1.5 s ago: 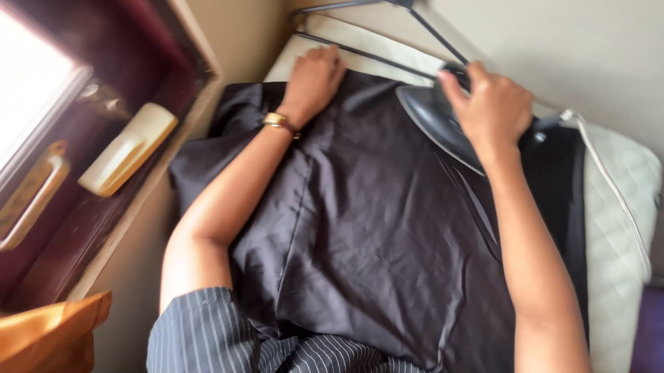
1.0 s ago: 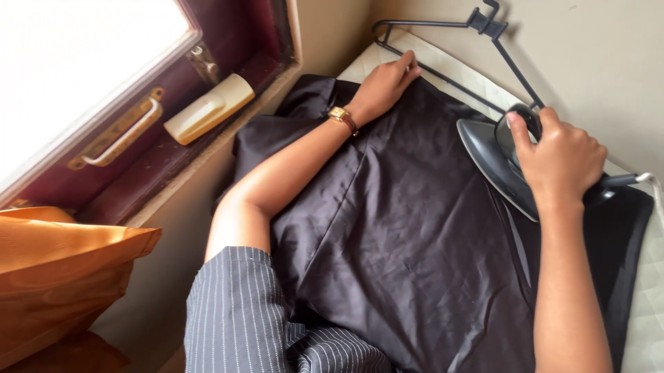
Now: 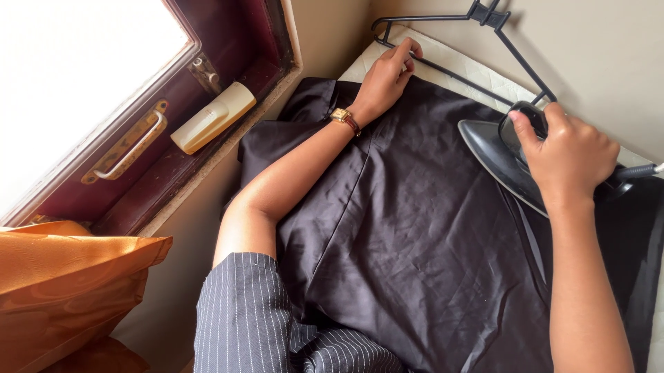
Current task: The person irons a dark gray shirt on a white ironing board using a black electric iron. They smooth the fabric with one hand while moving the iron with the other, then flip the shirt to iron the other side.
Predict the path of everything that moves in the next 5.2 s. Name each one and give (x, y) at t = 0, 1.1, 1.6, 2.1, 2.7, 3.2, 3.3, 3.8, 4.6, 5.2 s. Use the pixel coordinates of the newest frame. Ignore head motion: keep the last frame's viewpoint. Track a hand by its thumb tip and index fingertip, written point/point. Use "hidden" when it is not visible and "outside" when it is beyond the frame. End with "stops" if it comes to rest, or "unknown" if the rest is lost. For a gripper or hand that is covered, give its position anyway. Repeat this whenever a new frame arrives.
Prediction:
black electric iron: (524, 161) (527, 163) (526, 164) (525, 160) (522, 164) (518, 160) (517, 157) (470, 124) (454, 147) (421, 279)
left hand: (398, 76)/(416, 60) (410, 68)/(417, 57) (414, 64)/(420, 48) (413, 65)/(420, 48) (413, 64)/(420, 50) (422, 73)/(413, 73) (422, 77)/(411, 78) (413, 65)/(403, 75) (401, 75)/(396, 63) unknown
right hand: (516, 110)/(552, 131) (504, 125)/(539, 126) (505, 123)/(542, 120) (508, 117)/(550, 110) (502, 125)/(537, 124) (499, 120)/(535, 122) (500, 112)/(536, 119) (450, 74)/(485, 88) (431, 102)/(467, 124) (375, 294)/(420, 291)

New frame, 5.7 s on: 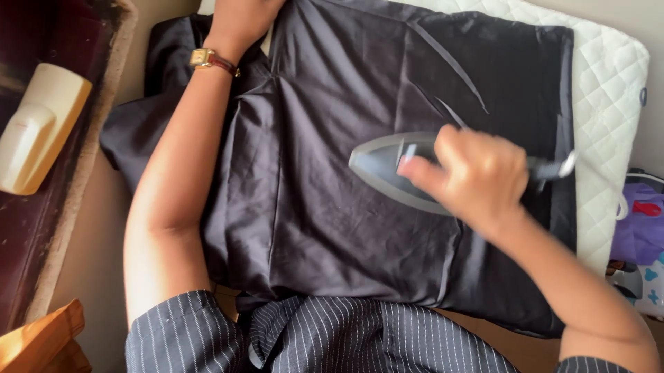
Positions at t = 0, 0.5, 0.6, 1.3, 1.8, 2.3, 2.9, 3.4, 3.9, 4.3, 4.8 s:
black electric iron: (436, 172) (488, 56) (486, 60) (496, 62) (555, 53) (554, 57) (553, 56) (552, 58) (543, 108) (497, 129) (445, 112)
right hand: (403, 170)/(457, 166) (471, 6)/(512, 14) (465, 15)/(511, 23) (477, 1)/(518, 6) outside/(591, 20) outside/(595, 19) outside/(592, 18) (545, 2)/(594, 24) (543, 90)/(539, 102) (491, 124)/(479, 130) (413, 81)/(462, 71)

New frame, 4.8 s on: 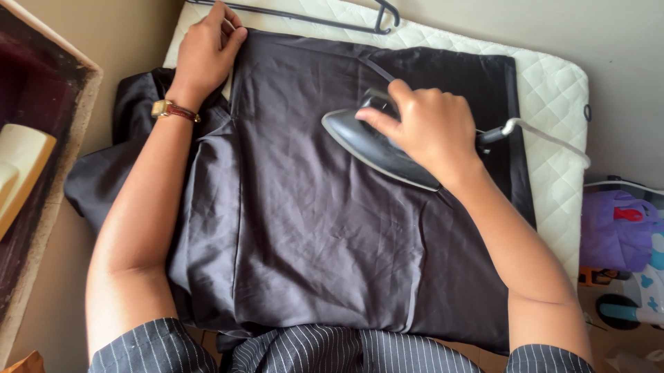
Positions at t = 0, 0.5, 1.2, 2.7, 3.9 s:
black electric iron: (394, 142) (494, 101) (503, 102) (484, 98) (461, 100)
right hand: (361, 116)/(406, 105) (483, 39)/(511, 65) (491, 51)/(528, 77) (460, 56)/(509, 58) (429, 70)/(478, 63)

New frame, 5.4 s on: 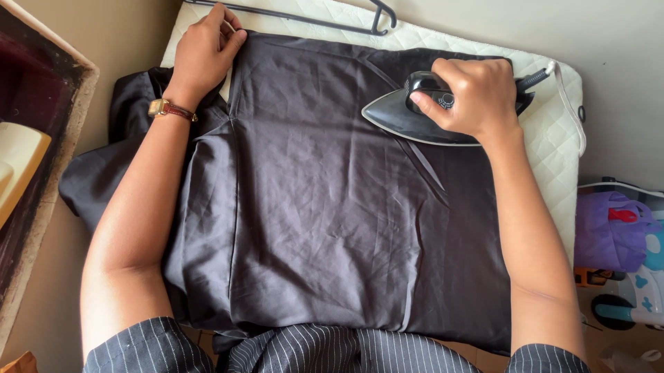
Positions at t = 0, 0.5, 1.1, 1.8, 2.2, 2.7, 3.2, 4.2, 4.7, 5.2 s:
black electric iron: (436, 112) (429, 112) (425, 113) (418, 118) (413, 124) (410, 124) (408, 125) (395, 132) (389, 133) (387, 136)
right hand: (414, 88)/(449, 87) (409, 84)/(438, 80) (405, 86)/(435, 82) (396, 93)/(429, 91) (389, 102)/(423, 95) (385, 103)/(420, 98) (384, 99)/(418, 99) (370, 111)/(401, 106) (365, 112)/(395, 105) (360, 115)/(393, 108)

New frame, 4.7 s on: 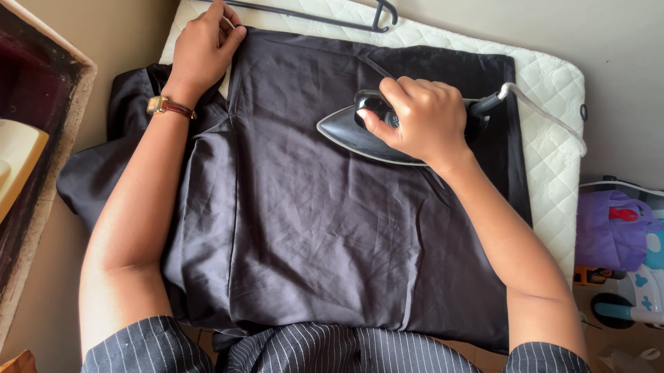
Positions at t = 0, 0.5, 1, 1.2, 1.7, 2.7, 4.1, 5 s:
black electric iron: (389, 130) (387, 133) (386, 132) (386, 136) (387, 137) (387, 134) (386, 131) (352, 78)
right hand: (364, 108)/(395, 101) (359, 112)/(392, 105) (359, 111)/(391, 104) (357, 120)/(390, 109) (359, 120)/(390, 109) (358, 116)/(391, 106) (356, 111)/(392, 99) (312, 33)/(350, 28)

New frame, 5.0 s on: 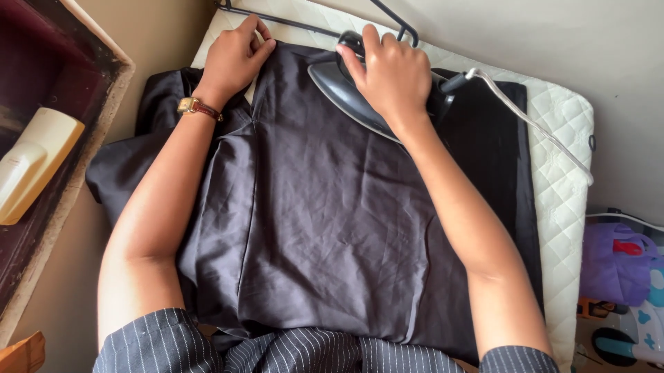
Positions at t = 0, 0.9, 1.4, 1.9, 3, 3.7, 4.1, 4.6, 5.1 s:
black electric iron: (373, 93) (362, 103) (341, 129) (316, 167) (369, 244) (370, 246) (375, 246) (389, 225) (435, 174)
right hand: (340, 49)/(376, 47) (326, 70)/(361, 61) (304, 127)/(331, 101) (273, 188)/(297, 154) (322, 272)/(362, 244) (360, 276)/(362, 253) (358, 273)/(368, 245) (360, 233)/(382, 207) (411, 164)/(451, 140)

